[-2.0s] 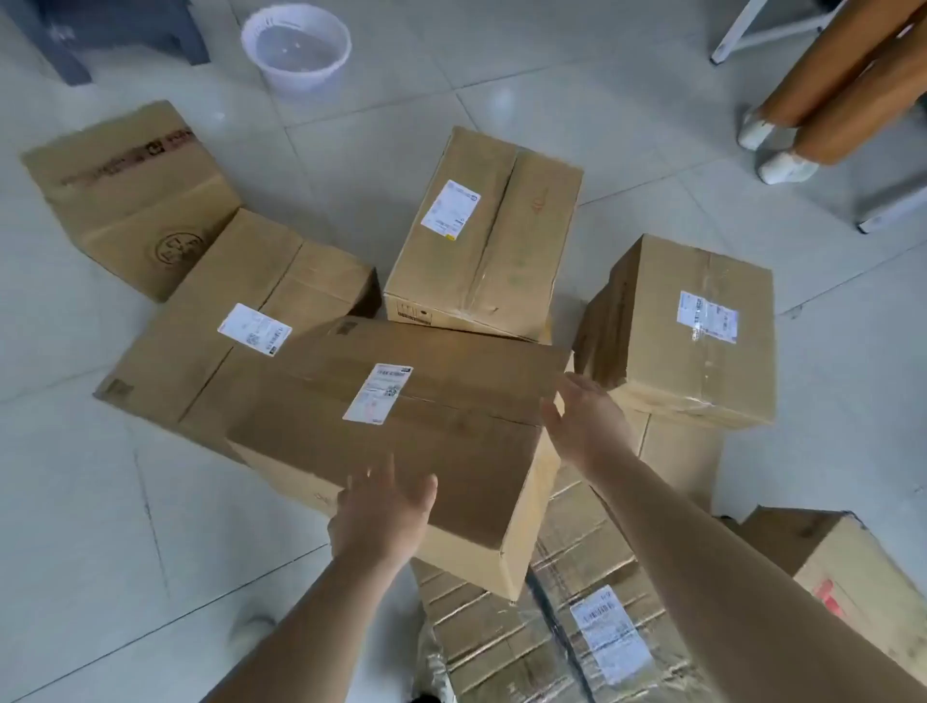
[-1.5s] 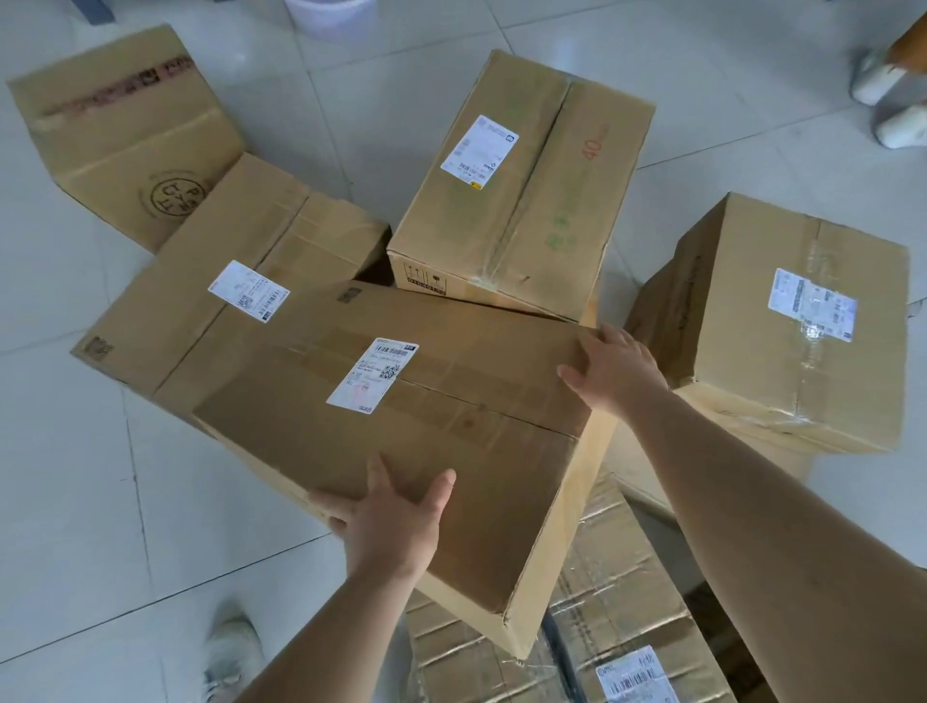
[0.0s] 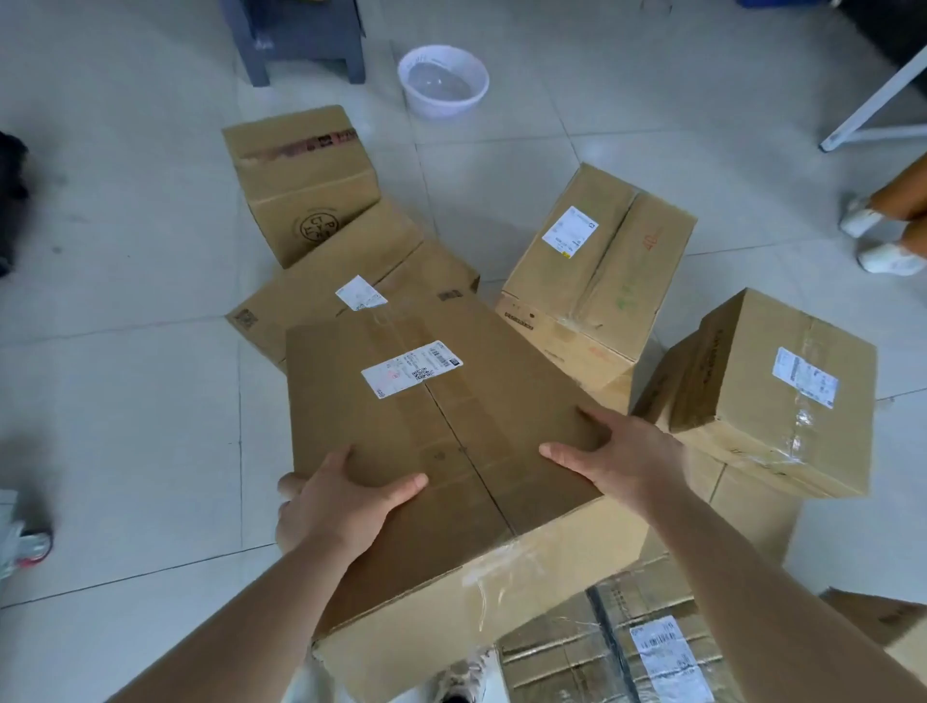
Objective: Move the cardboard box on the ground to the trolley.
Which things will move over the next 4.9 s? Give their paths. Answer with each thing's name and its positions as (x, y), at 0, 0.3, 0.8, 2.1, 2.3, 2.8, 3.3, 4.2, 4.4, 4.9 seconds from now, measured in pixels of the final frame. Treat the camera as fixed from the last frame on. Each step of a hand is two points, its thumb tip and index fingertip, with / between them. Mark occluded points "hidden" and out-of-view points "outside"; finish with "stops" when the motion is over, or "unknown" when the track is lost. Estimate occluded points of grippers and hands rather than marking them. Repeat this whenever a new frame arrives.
large brown cardboard box with white label: (446, 452) (253, 378) hidden hidden hidden hidden hidden outside outside hidden
left hand: (424, 469)/(347, 440) (195, 421)/(95, 374) unknown
right hand: (540, 441)/(575, 398) (411, 356)/(480, 288) unknown

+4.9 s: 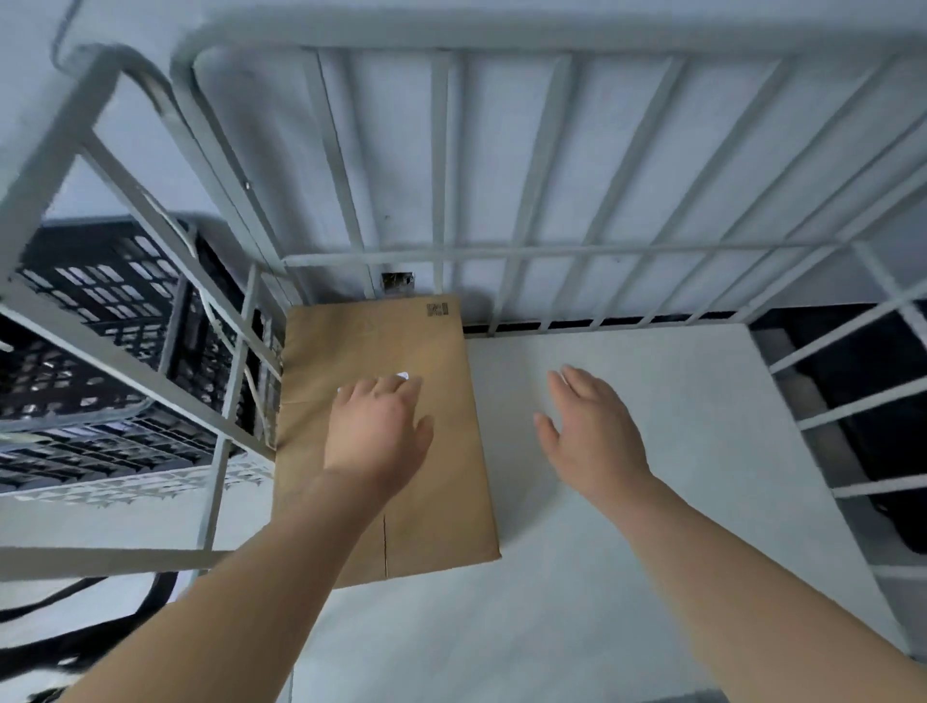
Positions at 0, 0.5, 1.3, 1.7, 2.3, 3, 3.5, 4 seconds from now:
left hand: (433, 406)/(421, 369) outside unknown
right hand: (546, 418)/(558, 392) outside unknown

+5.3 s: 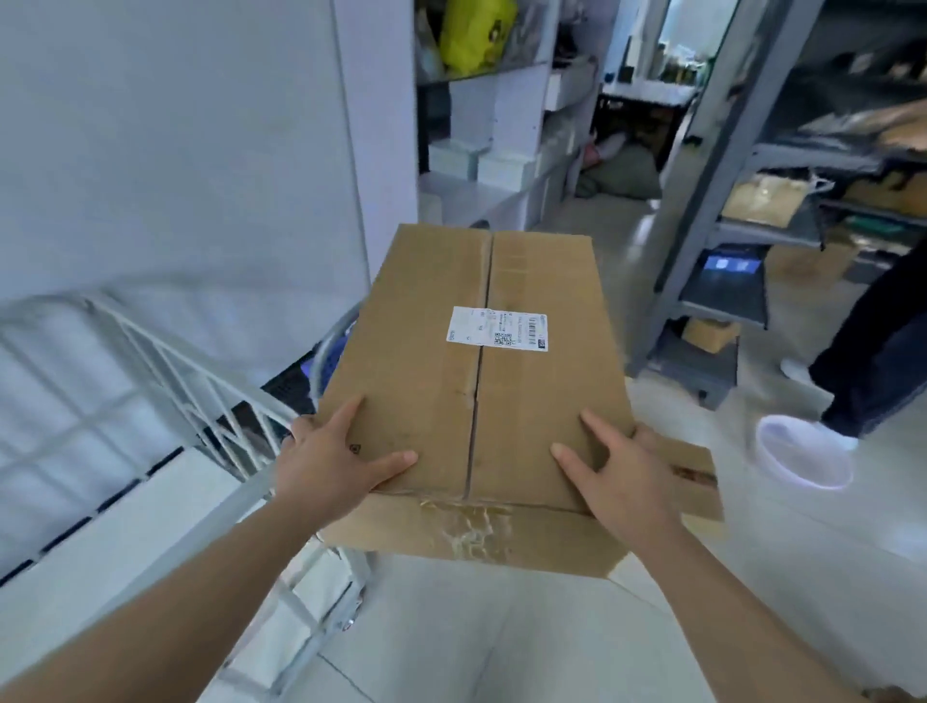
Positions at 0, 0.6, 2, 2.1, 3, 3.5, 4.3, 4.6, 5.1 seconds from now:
brown cardboard box with dark seam and white label: (478, 370) outside outside outside outside outside outside stops
left hand: (417, 451)/(360, 391) outside outside outside outside outside outside outside outside
right hand: (554, 441)/(580, 405) (4, 476)/(75, 394) outside outside outside/(13, 635) (23, 696)/(29, 649) outside outside (1, 451)/(45, 434)

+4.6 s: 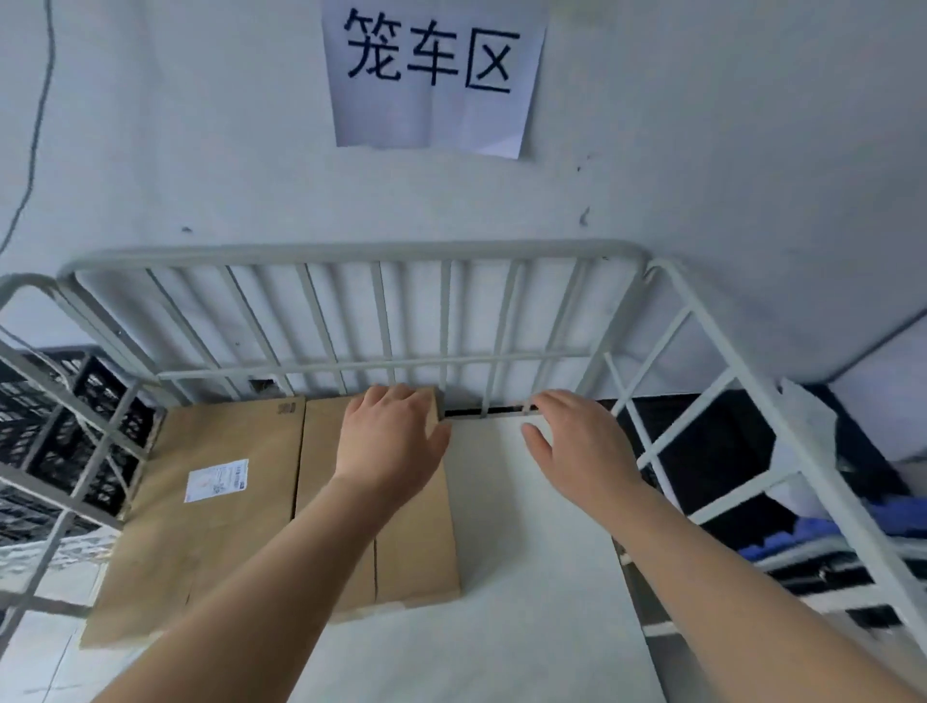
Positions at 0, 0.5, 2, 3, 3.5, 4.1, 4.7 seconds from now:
left hand: (449, 413)/(431, 393) (867, 686)/(803, 599) unknown
right hand: (528, 421)/(535, 414) outside unknown

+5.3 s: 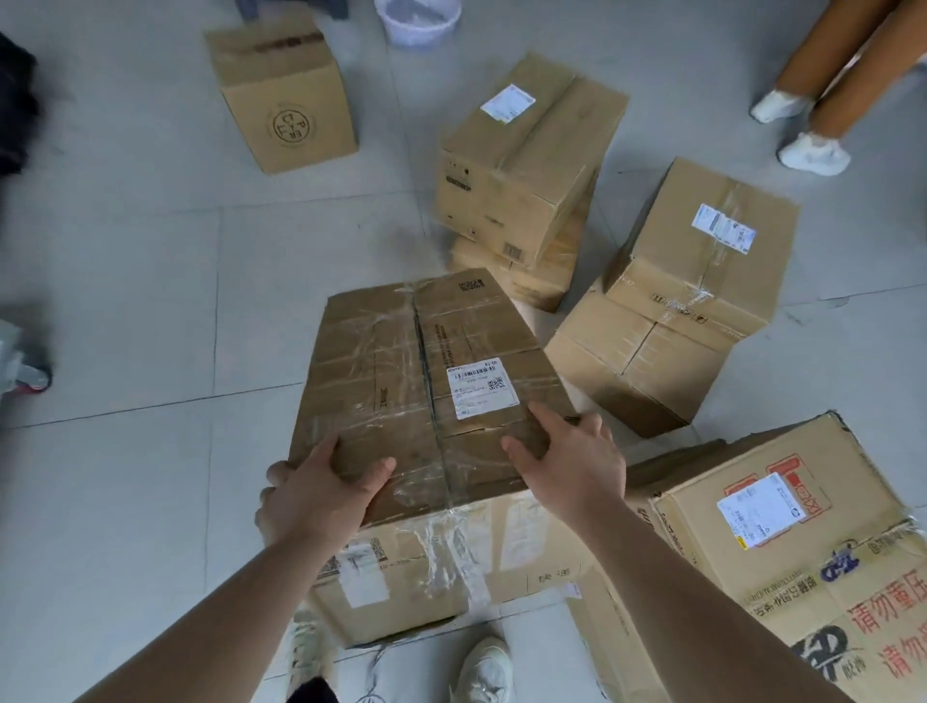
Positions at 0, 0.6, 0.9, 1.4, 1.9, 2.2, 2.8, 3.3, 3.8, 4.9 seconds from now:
crumpled, heavily taped cardboard box: (435, 420) outside hidden hidden hidden hidden outside outside outside outside
right hand: (508, 431)/(532, 393) outside unknown

